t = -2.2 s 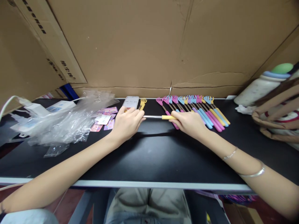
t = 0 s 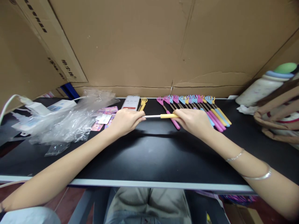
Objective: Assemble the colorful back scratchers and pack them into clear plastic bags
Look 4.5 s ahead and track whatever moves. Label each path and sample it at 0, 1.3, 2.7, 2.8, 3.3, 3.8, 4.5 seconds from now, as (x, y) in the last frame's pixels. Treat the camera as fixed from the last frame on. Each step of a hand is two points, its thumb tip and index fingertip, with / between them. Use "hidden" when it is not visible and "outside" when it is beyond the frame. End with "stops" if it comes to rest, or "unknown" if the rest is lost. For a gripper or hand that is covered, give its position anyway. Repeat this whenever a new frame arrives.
yellow telescopic back scratcher: (157, 116) (156, 115) (159, 117) (159, 117) (162, 122) (162, 125) (164, 108)
left hand: (145, 117)/(140, 118) (145, 116)/(142, 116) (148, 118)/(144, 118) (148, 118)/(144, 118) (153, 123)/(149, 121) (155, 127)/(152, 123) (137, 107)/(139, 107)
right hand: (172, 117)/(176, 118) (176, 108)/(173, 111) (172, 111)/(176, 114) (173, 110)/(177, 113) (168, 118)/(168, 121) (162, 127)/(166, 127) (181, 109)/(186, 108)

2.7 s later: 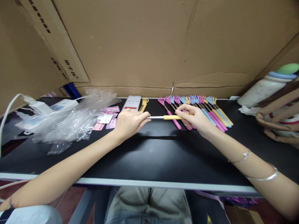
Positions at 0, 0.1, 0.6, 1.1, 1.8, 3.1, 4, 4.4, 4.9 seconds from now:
yellow telescopic back scratcher: (160, 118) (161, 118) (164, 122) (163, 126) (166, 108) (172, 106) (175, 102) (177, 101) (177, 100)
left hand: (150, 118)/(146, 118) (150, 118)/(146, 118) (154, 124)/(150, 121) (156, 127)/(153, 123) (139, 107)/(141, 107) (117, 105)/(119, 105) (114, 101)/(115, 103) (112, 100)/(108, 102) (107, 98)/(105, 101)
right hand: (174, 111)/(178, 115) (175, 110)/(178, 114) (169, 118)/(170, 121) (163, 127)/(167, 127) (183, 109)/(187, 108) (215, 109)/(219, 106) (233, 102)/(235, 102) (238, 102)/(241, 102) (244, 103)/(249, 102)

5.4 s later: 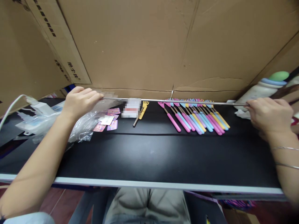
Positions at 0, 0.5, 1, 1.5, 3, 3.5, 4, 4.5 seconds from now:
yellow telescopic back scratcher: (174, 101) (170, 101) (167, 112) (169, 115) (168, 123) (174, 118) (173, 109) (171, 108)
left hand: (98, 96)/(99, 99) (99, 98)/(99, 98) (122, 107)/(121, 109) (129, 112)/(129, 114) (157, 122)/(152, 123) (141, 113)/(136, 114) (117, 104)/(116, 105) (111, 103)/(106, 106)
right hand: (245, 105)/(247, 106) (233, 103)/(235, 102) (204, 114)/(204, 112) (201, 116)/(200, 114) (171, 124)/(172, 123) (189, 120)/(192, 120) (209, 114)/(217, 116) (220, 113)/(225, 114)

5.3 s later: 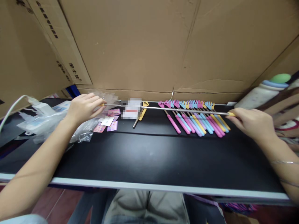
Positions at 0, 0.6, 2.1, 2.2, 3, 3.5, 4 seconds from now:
yellow telescopic back scratcher: (170, 110) (169, 109) (165, 106) (162, 108) (162, 108) (169, 119) (168, 116)
left hand: (105, 105)/(104, 104) (107, 107)/(106, 105) (95, 94)/(97, 94) (93, 93)/(94, 94) (88, 97)/(88, 95) (129, 116)/(128, 111) (128, 112)/(127, 106)
right hand: (227, 116)/(232, 115) (227, 116)/(232, 114) (239, 107)/(243, 111) (233, 108)/(239, 113) (233, 109)/(241, 111) (213, 121)/(212, 119) (213, 118)/(209, 117)

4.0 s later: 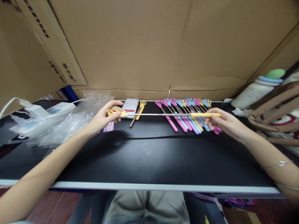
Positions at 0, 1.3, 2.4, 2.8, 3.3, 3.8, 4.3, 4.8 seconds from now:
yellow telescopic back scratcher: (164, 114) (163, 114) (158, 120) (157, 109) (158, 112) (156, 115) stops
left hand: (123, 112)/(123, 105) (120, 116)/(125, 112) (135, 120)/(139, 117) (136, 111)/(139, 108) (136, 114)/(134, 109) (135, 116)/(134, 110) (129, 109)/(133, 109) (129, 109)/(132, 109)
right hand: (209, 115)/(206, 115) (206, 116)/(202, 114) (179, 124)/(176, 127) (179, 110)/(177, 112) (179, 115)/(181, 113) (178, 118)/(178, 117) stops

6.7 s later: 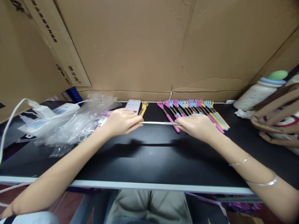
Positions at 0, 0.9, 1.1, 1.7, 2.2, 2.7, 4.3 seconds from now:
yellow telescopic back scratcher: (162, 123) (163, 98) (164, 98) (167, 98) (168, 99) (169, 100) (159, 103)
left hand: (142, 123)/(137, 122) (100, 93)/(96, 97) (101, 92)/(96, 96) (100, 92)/(96, 95) (98, 94)/(95, 98) (97, 95)/(94, 98) (90, 97)/(89, 95)
right hand: (176, 125)/(181, 126) (222, 98)/(226, 99) (223, 98)/(228, 100) (229, 98)/(232, 101) (232, 100)/(236, 103) (233, 101)/(238, 104) (246, 96)/(247, 99)

